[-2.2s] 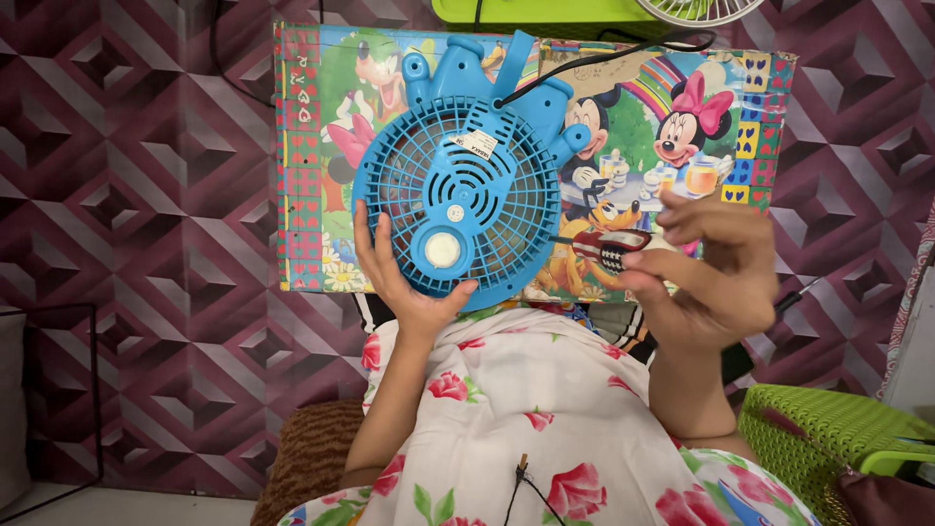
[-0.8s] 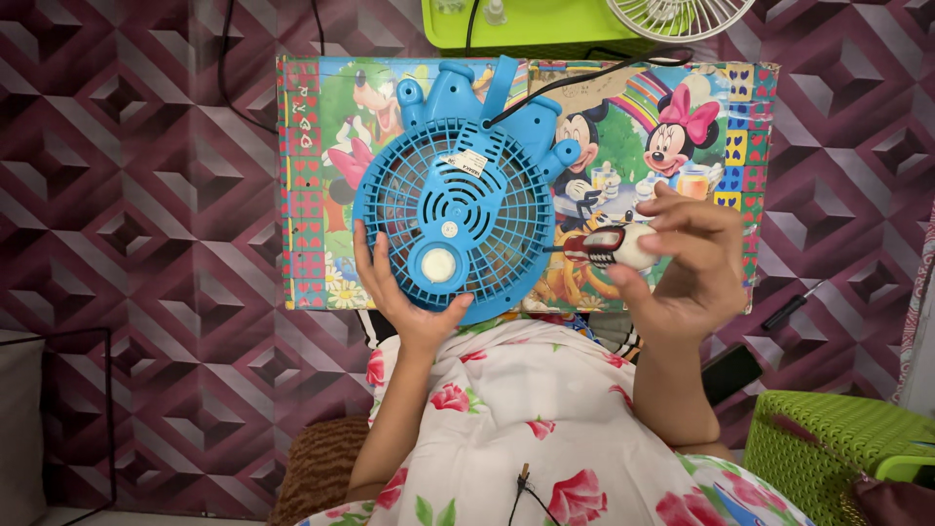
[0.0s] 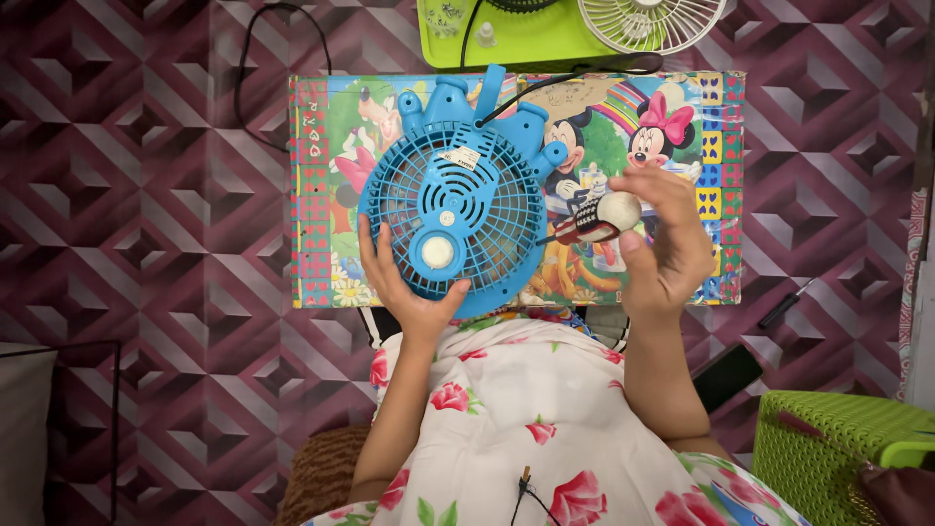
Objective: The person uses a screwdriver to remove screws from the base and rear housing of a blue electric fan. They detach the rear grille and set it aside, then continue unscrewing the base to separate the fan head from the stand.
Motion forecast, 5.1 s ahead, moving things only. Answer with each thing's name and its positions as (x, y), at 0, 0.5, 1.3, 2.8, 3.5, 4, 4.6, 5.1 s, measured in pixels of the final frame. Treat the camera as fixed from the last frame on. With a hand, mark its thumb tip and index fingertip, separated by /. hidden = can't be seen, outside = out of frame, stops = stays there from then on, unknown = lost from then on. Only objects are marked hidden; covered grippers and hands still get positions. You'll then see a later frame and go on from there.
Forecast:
stars-and-stripes screwdriver: (590, 221) (585, 223) (642, 216) (590, 235) (584, 239) (574, 228) (571, 234) (578, 215)
right hand: (610, 231)/(625, 193) (578, 228)/(618, 195) (633, 222)/(724, 185) (574, 248)/(624, 216) (592, 253)/(610, 215) (568, 243)/(570, 193) (573, 237)/(578, 186) (560, 209)/(573, 156)

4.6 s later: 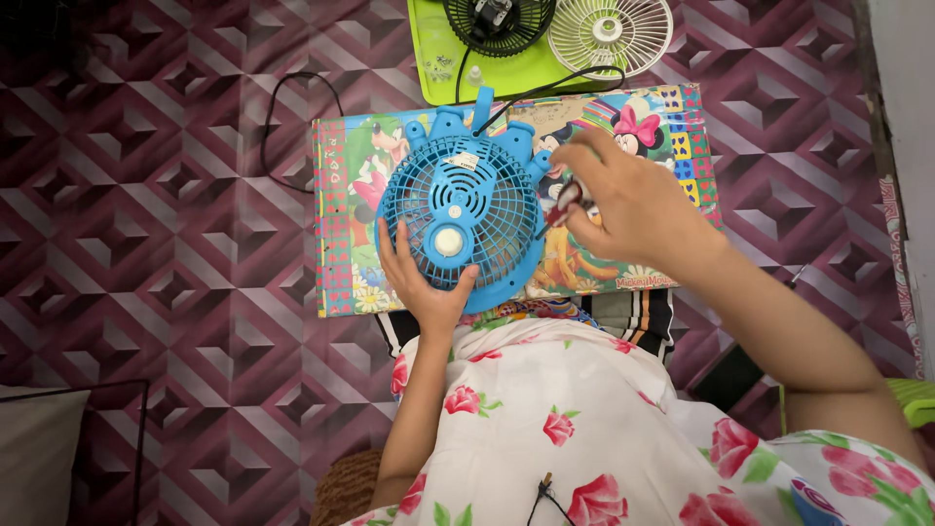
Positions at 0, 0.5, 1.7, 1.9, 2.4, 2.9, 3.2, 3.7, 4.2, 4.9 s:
stars-and-stripes screwdriver: (562, 203) (567, 192) (565, 198) (573, 198) (623, 195) (651, 228) (631, 234) (622, 231) (646, 219) (638, 215)
small metal screw: hidden hidden hidden hidden (545, 234) (548, 252) (542, 260) hidden hidden hidden
left hand: (479, 262)/(399, 222) (480, 259)/(401, 221) (479, 259)/(400, 220) (479, 260)/(399, 220) (480, 261)/(400, 220) (543, 283)/(524, 245) (548, 258)/(554, 240) (557, 254)/(559, 235) (462, 105)/(464, 92) (433, 53)/(446, 48)
right hand: (565, 206)/(563, 161) (551, 188)/(556, 143) (558, 210)/(561, 150) (557, 202)/(562, 166) (636, 187)/(651, 157) (707, 204)/(699, 201) (682, 206)/(674, 202) (661, 205)/(653, 203) (673, 195)/(652, 194) (663, 188)/(643, 186)

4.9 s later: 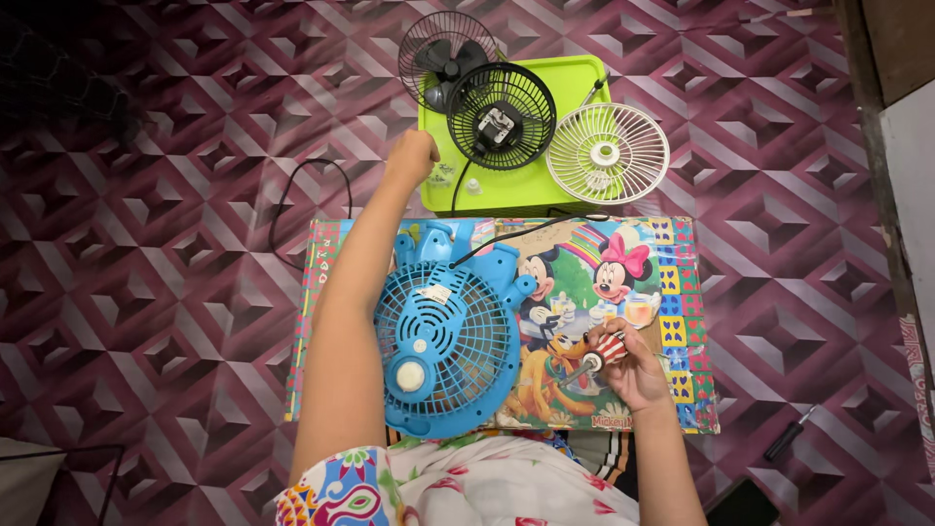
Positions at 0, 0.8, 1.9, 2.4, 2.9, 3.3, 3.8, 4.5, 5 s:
blue electric fan: (444, 335) (426, 343) (417, 345) (417, 344) (415, 352) (415, 345) (408, 341) (420, 353) (441, 364)
stars-and-stripes screwdriver: (603, 354) (595, 356) (596, 358) (596, 364) (600, 365) (600, 370) (599, 376) (603, 375) (617, 379)
left hand: (425, 162)/(438, 158) (453, 365)/(410, 298) (460, 389)/(414, 317) (477, 340)/(422, 280) (457, 400)/(464, 322) (454, 392)/(466, 332) (327, 341)/(322, 317) (284, 401)/(302, 354) (290, 416)/(308, 363)
right hand: (630, 329)/(610, 323) (624, 336)/(605, 332) (625, 338)/(604, 334) (625, 343)/(603, 340) (627, 344)/(604, 339) (626, 349)/(603, 342) (625, 353)/(602, 351) (625, 353)/(603, 353) (638, 357)/(614, 358)

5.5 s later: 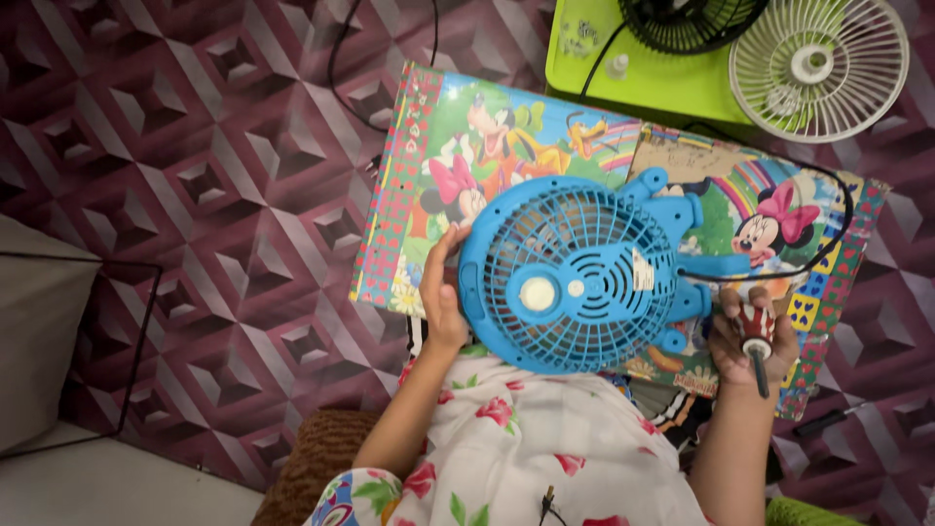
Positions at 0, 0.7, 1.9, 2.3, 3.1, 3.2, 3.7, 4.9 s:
blue electric fan: (574, 273) (574, 272) (565, 295) (565, 288) (577, 244) (588, 235) (571, 234) (571, 199)
stars-and-stripes screwdriver: (755, 336) (749, 354) (749, 398) (741, 401) (733, 333) (733, 323) (740, 308) (744, 357)
left hand: (445, 288)/(451, 227) (477, 257)/(471, 222) (464, 280)/(476, 257) (464, 271)/(477, 247) (481, 255)/(485, 238) (527, 277)/(541, 261) (649, 291)/(661, 216) (653, 303)/(688, 275)
right hand: (793, 318)/(760, 310) (785, 329)/(755, 311) (790, 354)/(751, 355) (786, 355)/(745, 350) (767, 301)/(741, 290) (767, 293)/(742, 282) (774, 279)/(745, 267) (772, 310)/(741, 260)

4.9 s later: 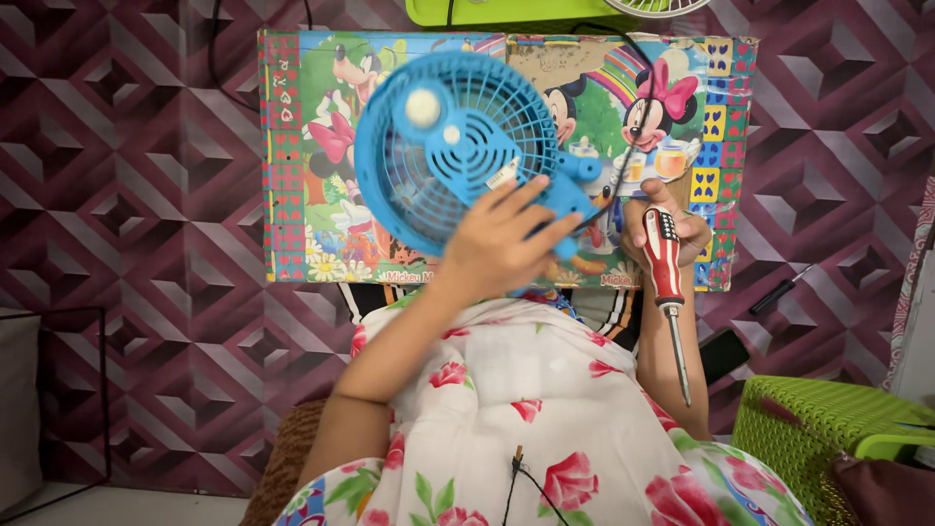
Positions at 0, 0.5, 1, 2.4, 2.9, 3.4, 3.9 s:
blue electric fan: (462, 161) (447, 153) (440, 161) (443, 149) (437, 154) stops
stars-and-stripes screwdriver: (666, 281) (674, 251) (681, 238) (660, 223) (671, 232) (698, 272) (659, 201)
left hand: (555, 250)/(576, 216) (515, 304)/(515, 237) (377, 273)/(339, 231) (477, 300)/(420, 252) (476, 302)/(418, 253) (472, 298)/(415, 251) (470, 295)/(413, 247)
right hand: (687, 228)/(646, 183) (695, 215)/(668, 190) (699, 208)/(673, 193) (692, 205)/(666, 187) (715, 237)/(713, 220) (737, 275)/(760, 272) (693, 202)/(722, 196)

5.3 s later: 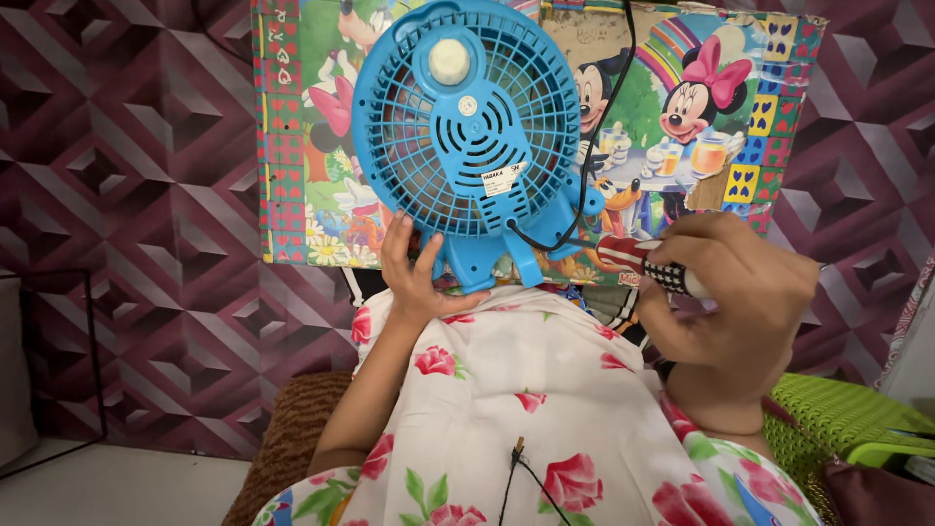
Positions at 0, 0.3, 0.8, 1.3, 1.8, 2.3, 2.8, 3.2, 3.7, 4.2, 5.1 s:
stars-and-stripes screwdriver: (638, 259) (619, 254) (613, 259) (607, 252) (587, 264) (581, 245) (585, 239) (595, 239) (597, 236) (589, 242) (592, 254)
left hand: (489, 287)/(438, 235) (490, 287)/(440, 235) (491, 286)/(440, 233) (490, 280)/(439, 228) (490, 274)/(438, 220) (489, 266)/(436, 212) stops
right hand: (645, 274)/(662, 251) (633, 269)/(637, 252) (622, 265)/(622, 246) (593, 260)/(590, 236) (581, 275)/(587, 252) (568, 256)/(599, 224) (577, 262)/(609, 225) (583, 260)/(626, 214) (583, 266)/(629, 218) (587, 265)/(599, 223) (603, 311)/(582, 266)

